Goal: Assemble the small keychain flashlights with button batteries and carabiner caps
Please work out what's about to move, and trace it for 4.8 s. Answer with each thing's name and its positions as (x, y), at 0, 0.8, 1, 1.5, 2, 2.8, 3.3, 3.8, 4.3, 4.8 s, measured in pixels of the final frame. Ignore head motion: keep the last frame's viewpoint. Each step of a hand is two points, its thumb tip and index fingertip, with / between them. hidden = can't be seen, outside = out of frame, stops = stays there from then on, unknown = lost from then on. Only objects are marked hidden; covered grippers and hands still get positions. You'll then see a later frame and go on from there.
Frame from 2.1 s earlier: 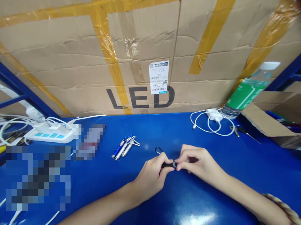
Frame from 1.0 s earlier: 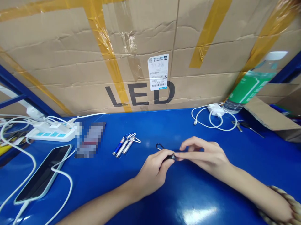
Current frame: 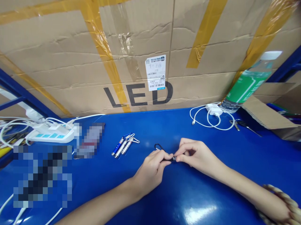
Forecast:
black keychain flashlight with carabiner: (170, 159) (167, 152) (166, 150) (169, 156) (172, 160) (169, 158) (168, 157) (168, 155) stops
left hand: (167, 159)/(173, 164) (165, 152)/(175, 151) (164, 151)/(173, 151) (167, 156)/(177, 158) (169, 160)/(180, 163) (166, 158)/(170, 163) (165, 157)/(171, 161) (165, 155)/(172, 155) (166, 154)/(174, 150) (166, 155)/(173, 151)
right hand: (171, 156)/(175, 159) (169, 152)/(178, 157) (173, 151)/(172, 148) (174, 157)/(175, 154) (176, 162)/(178, 161) (172, 156)/(176, 161) (173, 155)/(181, 163) (169, 160)/(182, 165) (170, 152)/(176, 161) (171, 149)/(175, 156)

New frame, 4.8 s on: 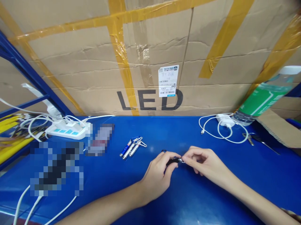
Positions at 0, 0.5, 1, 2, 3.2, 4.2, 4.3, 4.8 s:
black keychain flashlight with carabiner: (175, 160) (175, 161) (175, 162) (178, 167) (178, 162) (178, 164) (178, 164) (177, 167)
left hand: (174, 162)/(182, 159) (174, 164)/(180, 160) (174, 164)/(181, 161) (177, 169)/(186, 162) (174, 162)/(182, 165) (174, 166)/(184, 167) (174, 166)/(183, 166) (176, 168)/(179, 173)
right hand: (180, 157)/(184, 165) (180, 159)/(179, 161) (180, 163)/(179, 166) (180, 168)/(187, 173) (191, 162)/(183, 162) (191, 161)/(182, 164) (191, 161)/(182, 164) (181, 164)/(183, 168)

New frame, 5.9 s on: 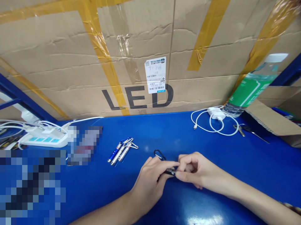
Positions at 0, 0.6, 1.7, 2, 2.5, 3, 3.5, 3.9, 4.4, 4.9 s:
black keychain flashlight with carabiner: (169, 171) (168, 163) (170, 164) (171, 165) (172, 170) (170, 168) (173, 168) (169, 164) (170, 165) (172, 168)
left hand: (168, 169)/(180, 167) (168, 164)/(176, 165) (169, 165)/(177, 168) (168, 166)/(177, 173) (170, 170)/(173, 176) (169, 168)/(174, 171) (173, 170)/(183, 166) (168, 165)/(175, 165) (167, 165)/(175, 172) (169, 167)/(176, 176)
right hand: (173, 176)/(181, 178) (174, 161)/(173, 157) (174, 165)/(172, 163) (175, 167)/(175, 168) (171, 170)/(180, 177) (172, 170)/(184, 173) (174, 171)/(185, 173) (178, 169)/(174, 166) (183, 166)/(173, 164) (180, 171)/(175, 174)

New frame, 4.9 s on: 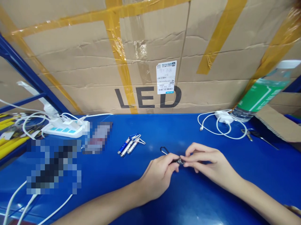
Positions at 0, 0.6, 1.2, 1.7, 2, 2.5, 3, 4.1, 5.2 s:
black keychain flashlight with carabiner: (178, 161) (180, 164) (180, 167) (176, 165) (178, 165) (177, 163) (177, 162) (181, 169) (177, 167)
left hand: (175, 161)/(181, 169) (175, 165)/(181, 170) (178, 168)/(182, 173) (178, 165)/(183, 166) (181, 167)/(188, 165) (177, 164)/(184, 166) (175, 163)/(182, 166) (180, 170)/(181, 175) (177, 166)/(177, 172)
right hand: (186, 163)/(181, 166) (183, 164)/(184, 169) (180, 170)/(188, 172) (179, 170)/(192, 173) (182, 169)/(192, 172) (178, 169)/(191, 174) (186, 164)/(182, 158) (191, 166)/(187, 171) (180, 164)/(189, 175)

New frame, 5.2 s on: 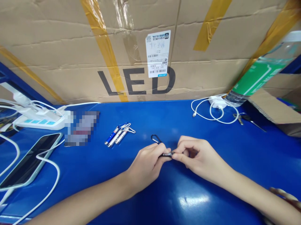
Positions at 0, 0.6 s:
left hand: (167, 154)/(166, 160) (168, 153)/(178, 152)

